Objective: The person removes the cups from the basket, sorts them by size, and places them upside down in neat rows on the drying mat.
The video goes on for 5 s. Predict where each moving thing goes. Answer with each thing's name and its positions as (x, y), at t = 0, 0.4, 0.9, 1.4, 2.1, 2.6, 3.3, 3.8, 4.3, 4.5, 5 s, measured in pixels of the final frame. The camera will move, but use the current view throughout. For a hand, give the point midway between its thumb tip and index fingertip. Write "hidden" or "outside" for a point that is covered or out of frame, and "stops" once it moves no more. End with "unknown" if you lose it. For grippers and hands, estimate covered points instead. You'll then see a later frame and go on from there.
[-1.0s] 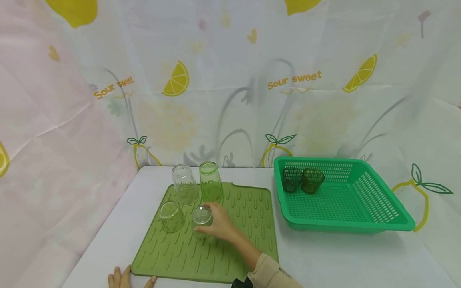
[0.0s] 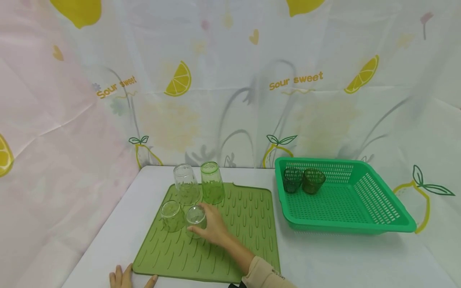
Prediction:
right hand: (188, 216) (187, 216) (189, 213) (191, 211) (231, 189) (272, 165) (304, 159) (309, 171) (309, 178) (309, 179) (312, 170)

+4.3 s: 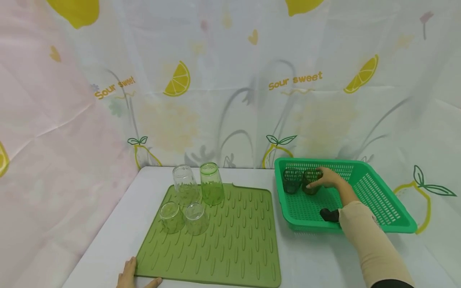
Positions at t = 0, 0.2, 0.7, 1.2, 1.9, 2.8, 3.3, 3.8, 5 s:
short amber glass: (312, 182) (312, 182) (315, 176) (316, 166) (310, 168) (285, 194) (270, 204) (259, 209) (249, 213)
left hand: (141, 271) (141, 271) (141, 271) (142, 270) (139, 270) (183, 254) (206, 241) (220, 222) (249, 210)
right hand: (309, 179) (309, 179) (312, 171) (314, 161) (309, 161) (283, 189) (266, 198) (254, 204) (240, 213)

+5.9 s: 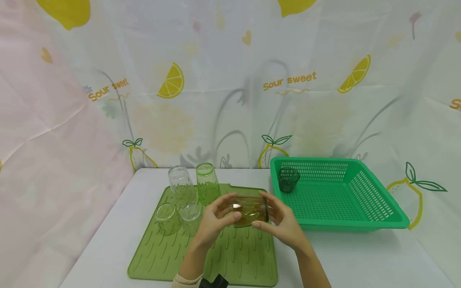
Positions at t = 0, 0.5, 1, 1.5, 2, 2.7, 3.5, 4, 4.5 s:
short amber glass: (250, 210) (250, 208) (245, 214) (230, 220) (221, 222) (214, 226) stops
left hand: (234, 204) (223, 216) (188, 251) (140, 267) (139, 275) (139, 274) (139, 276) (179, 267) (212, 251)
right hand: (253, 208) (254, 206) (247, 208) (226, 214) (216, 217) (207, 222) (233, 204) (278, 170) (284, 178)

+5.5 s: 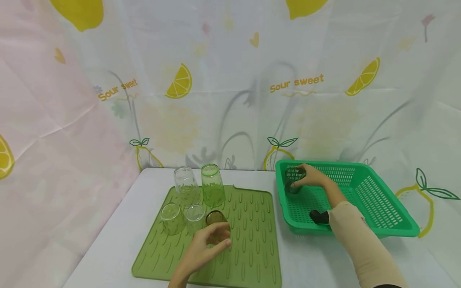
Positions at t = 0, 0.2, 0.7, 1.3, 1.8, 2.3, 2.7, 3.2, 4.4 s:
short dark gray glass: (294, 180) (296, 177) (299, 176) (279, 190) (262, 195) (258, 196) (268, 198) (266, 205) hidden
left hand: (227, 233) (227, 227) (229, 208) (249, 191) (259, 192) (261, 193) (255, 193) (253, 200) unknown
right hand: (291, 177) (294, 173) (297, 172) (276, 186) (260, 194) (254, 198) (275, 196) (269, 200) unknown

